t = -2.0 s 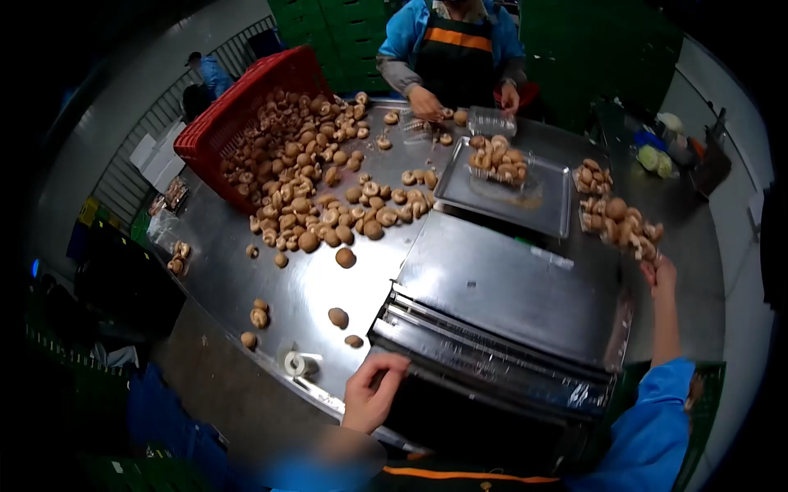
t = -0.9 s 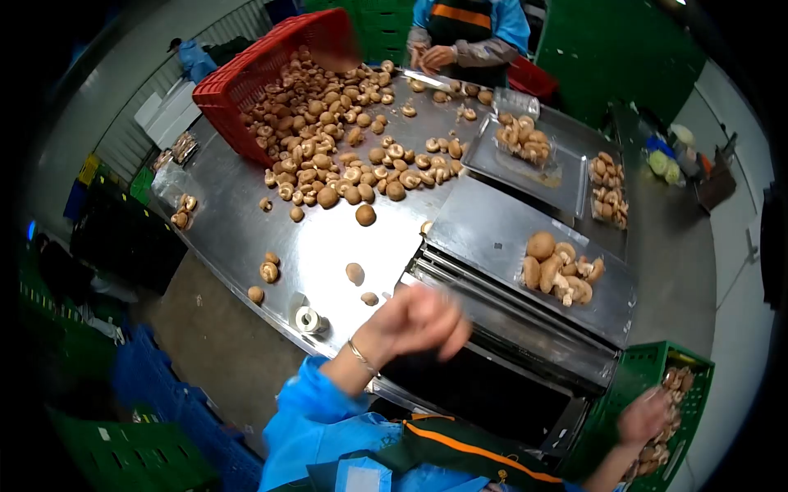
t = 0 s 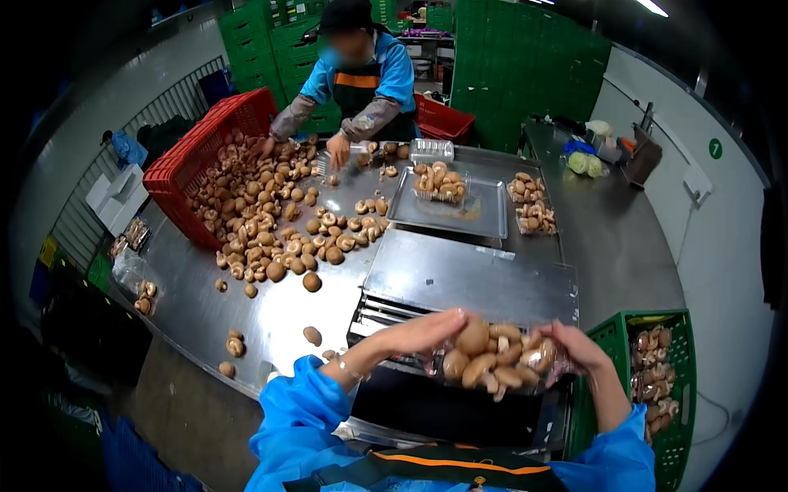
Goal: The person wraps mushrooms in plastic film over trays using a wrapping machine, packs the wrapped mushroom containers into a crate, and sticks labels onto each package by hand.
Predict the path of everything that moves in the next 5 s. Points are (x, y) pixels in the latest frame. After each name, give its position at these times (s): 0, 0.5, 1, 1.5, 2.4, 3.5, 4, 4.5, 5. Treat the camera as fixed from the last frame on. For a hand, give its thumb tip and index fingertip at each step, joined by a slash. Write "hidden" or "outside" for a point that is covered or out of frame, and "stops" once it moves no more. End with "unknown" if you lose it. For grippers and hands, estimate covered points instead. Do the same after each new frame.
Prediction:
clear tray of mushrooms: (497, 355) (472, 403) (437, 464) (624, 475) hidden hidden hidden hidden hidden
clear tray of mushrooms: (440, 182) (440, 182) (440, 182) (440, 182) (440, 182) (440, 182) (440, 182) (486, 299) (472, 399)
clear plastic wrapping film: (492, 353) (478, 347) (478, 347) (478, 347) (478, 347) (472, 349) (489, 277) (482, 306) (489, 351)
left hand: (464, 313)/(474, 319) (416, 369)/(417, 379) (425, 441)/(432, 447) (607, 458)/(624, 438) (422, 247)/(410, 223) (407, 328)/(394, 340) (459, 229)/(466, 233) (459, 260)/(468, 271) (404, 387)/(411, 396)
right hand: (557, 319)/(531, 337) (534, 408)/(522, 419) (457, 461)/(452, 458) (656, 459)/(650, 442) (504, 191)/(501, 202) (546, 357)/(552, 368) (527, 231)/(523, 229) (530, 273)/(517, 286) (514, 386)/(501, 392)

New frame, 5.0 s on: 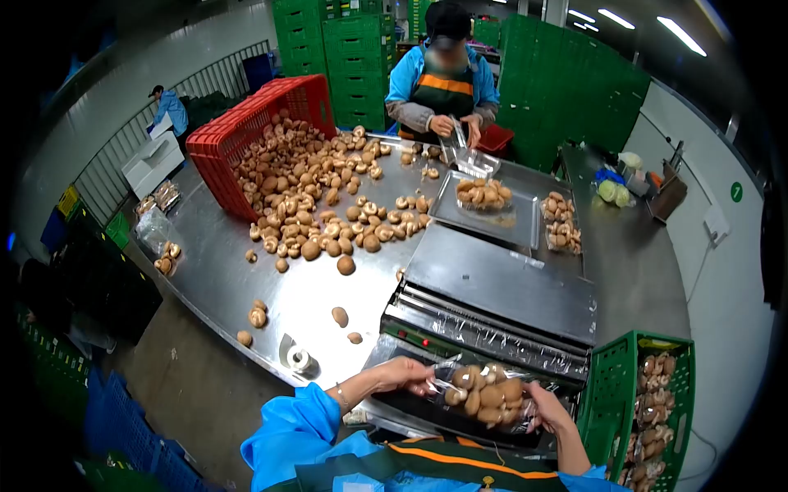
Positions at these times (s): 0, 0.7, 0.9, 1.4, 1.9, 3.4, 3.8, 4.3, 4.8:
clear tray of mushrooms: (488, 396) (447, 455) (501, 453) outside hidden hidden hidden hidden hidden
clear tray of mushrooms: (563, 237) (563, 237) (563, 237) (563, 237) (563, 237) (563, 237) (563, 237) (509, 320) (504, 367)
clear plastic wrapping film: (499, 341) (499, 341) (499, 341) (499, 341) (499, 341) (497, 346) (495, 353) (508, 308) (514, 351)
left hand: (431, 372)/(434, 383) (456, 430)/(463, 431) (557, 437)/(564, 430) (594, 404)/(596, 396) (533, 339)/(538, 333) (443, 323)/(429, 314) (421, 339)/(403, 343) (508, 253)/(513, 254) (500, 303)/(505, 316)
right hand: (534, 382)/(519, 390) (480, 471)/(470, 466) (563, 466)/(557, 439) unknown

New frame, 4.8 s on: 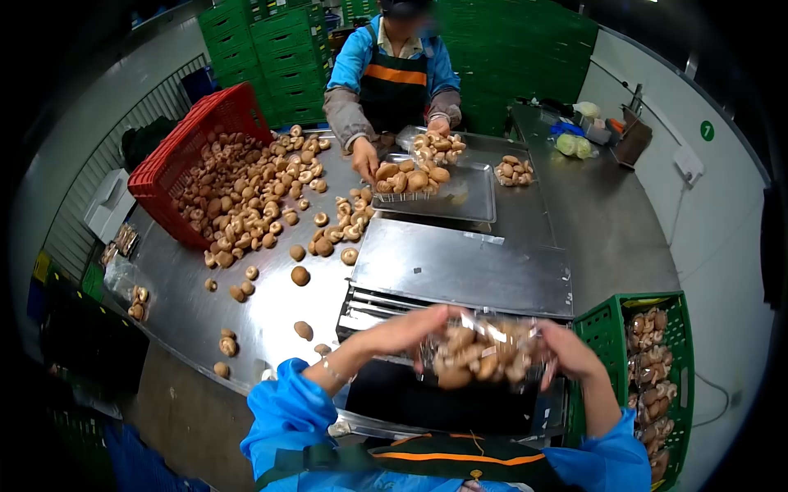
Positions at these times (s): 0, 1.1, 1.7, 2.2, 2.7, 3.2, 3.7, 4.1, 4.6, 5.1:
clear tray of mushrooms: (483, 351) (430, 448) (638, 338) hidden hidden hidden hidden hidden hidden hidden
clear tray of mushrooms: (410, 178) (410, 178) (399, 250) (442, 258) (474, 288) (474, 288) (497, 273) (495, 295) (463, 394) (446, 455)
clear plastic wrapping film: (483, 342) (478, 340) (478, 340) (478, 340) (490, 330) (480, 346) (485, 281) (480, 303) (472, 342) (472, 342)
left hand: (446, 308)/(461, 314) (495, 427)/(501, 427) (368, 223)/(368, 222) (399, 259)/(400, 236) (422, 304)/(405, 283) (390, 333)/(376, 345) (461, 240)/(461, 248) (446, 259)/(459, 271) (403, 371)/(408, 381) (405, 441)/(408, 448)
right hand: (543, 325)/(524, 328) (508, 450)/(487, 443) (628, 345)/(618, 344) (626, 327)/(624, 325) (563, 332)/(571, 332) (584, 361)/(576, 368) (513, 242)/(513, 254) (535, 275)/(520, 285) (526, 387)/(513, 397) (499, 444)/(486, 438)

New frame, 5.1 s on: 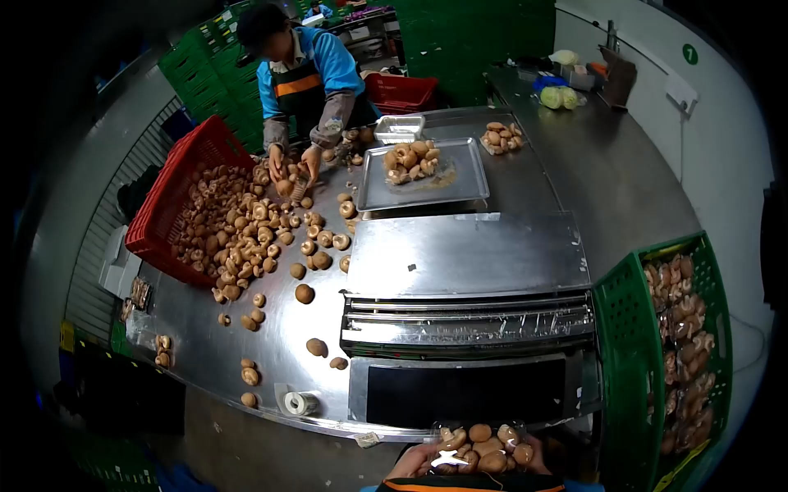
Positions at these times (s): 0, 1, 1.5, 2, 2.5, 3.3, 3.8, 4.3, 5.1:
clear tray of mushrooms: (480, 450) (656, 335) hidden hidden hidden hidden hidden hidden hidden
clear tray of mushrooms: (411, 164) (411, 164) (411, 164) (412, 162) (459, 234) (482, 260) (491, 255) (491, 255) (487, 392)
clear plastic wrapping film: (480, 328) (480, 328) (480, 328) (480, 328) (480, 328) (480, 328) (483, 328) (486, 251) (505, 367)
left hand: (434, 443)/(438, 450) (536, 348)/(540, 340) (387, 296)/(390, 291) (376, 175)/(373, 168) (422, 242)/(416, 220) (450, 260)/(437, 258) (413, 325)/(402, 334) (438, 186)/(455, 194) (412, 390)/(425, 389)
right hand: (533, 431)/(519, 426) (683, 333)/(677, 335) (519, 152)/(522, 159) (443, 149)/(443, 155) (511, 235)/(507, 227) (538, 279)/(542, 258) (554, 321)/(561, 330) (530, 191)/(520, 191) (544, 363)/(526, 366)

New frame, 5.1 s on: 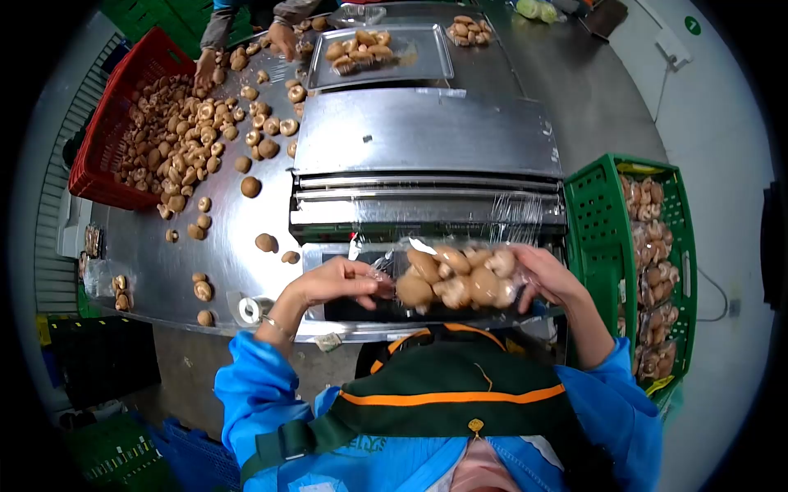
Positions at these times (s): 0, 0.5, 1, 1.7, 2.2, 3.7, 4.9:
clear tray of mushrooms: (456, 279) (439, 343) (490, 328) hidden hidden hidden (643, 297)
clear tray of mushrooms: (359, 52) (359, 52) (359, 52) (366, 47) (427, 102) (453, 154) (500, 345)
clear plastic wrapping film: (474, 252) (457, 214) (457, 214) (457, 214) (457, 214) (454, 182) (450, 213)
left hand: (374, 274)/(388, 274) (345, 324)/(356, 335) (533, 278)/(537, 274) (331, 63)/(330, 63) (376, 108)/(378, 102) (398, 98)/(418, 130) (495, 313)/(494, 313)
right hand: (521, 247)/(499, 251) (534, 328)/(531, 321) (576, 304)/(552, 292) (628, 305)/(643, 297) (539, 155)/(545, 121) (510, 119)/(490, 138) (545, 358)/(514, 332)

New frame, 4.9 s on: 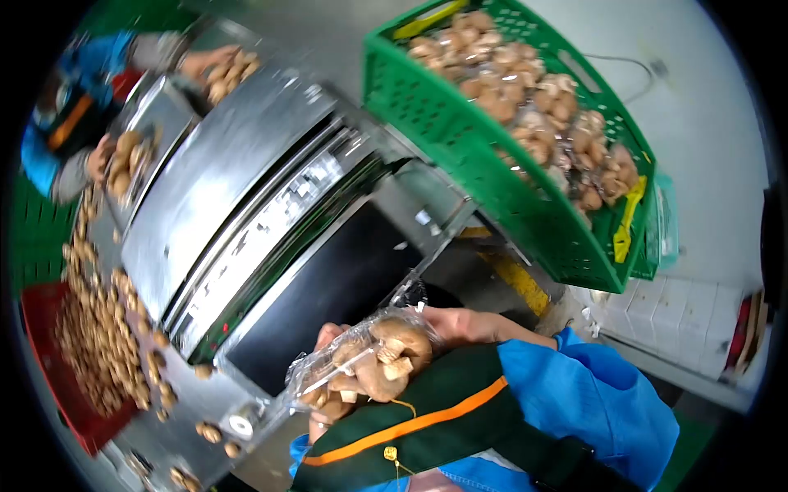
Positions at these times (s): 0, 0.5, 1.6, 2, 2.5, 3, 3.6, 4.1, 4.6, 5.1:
clear tray of mushrooms: (542, 141) (542, 141) hidden hidden hidden hidden hidden hidden hidden (560, 128)
clear tray of mushrooms: (366, 365) (585, 184) hidden hidden hidden hidden hidden hidden hidden (612, 174)
clear tray of mushrooms: (127, 164) (127, 164) (134, 154) (210, 187) (210, 180) (210, 180) (281, 291) (319, 285) (361, 385) (632, 212)
clear plastic wrapping film: (283, 215) (283, 215) (283, 215) (283, 215) (263, 252) (242, 179) (296, 247) (282, 214) (282, 214) hidden
left hand: (353, 322)/(361, 313) (336, 428)/(357, 389) (106, 202)/(98, 193) (171, 259)/(155, 241) (182, 350)/(188, 372) (139, 184)/(154, 181) (168, 334)/(199, 304) (227, 348)/(241, 351) (347, 341)/(351, 334) (584, 156)/(583, 145)
right hand: (438, 333)/(390, 322) (611, 171)/(600, 171) (144, 135)/(141, 119) (233, 154)/(197, 127) (327, 183)/(346, 191) (172, 126)/(178, 134) (249, 223)/(264, 231) (384, 216)/(389, 236) (365, 335)/(362, 348) (649, 157)/(638, 176)

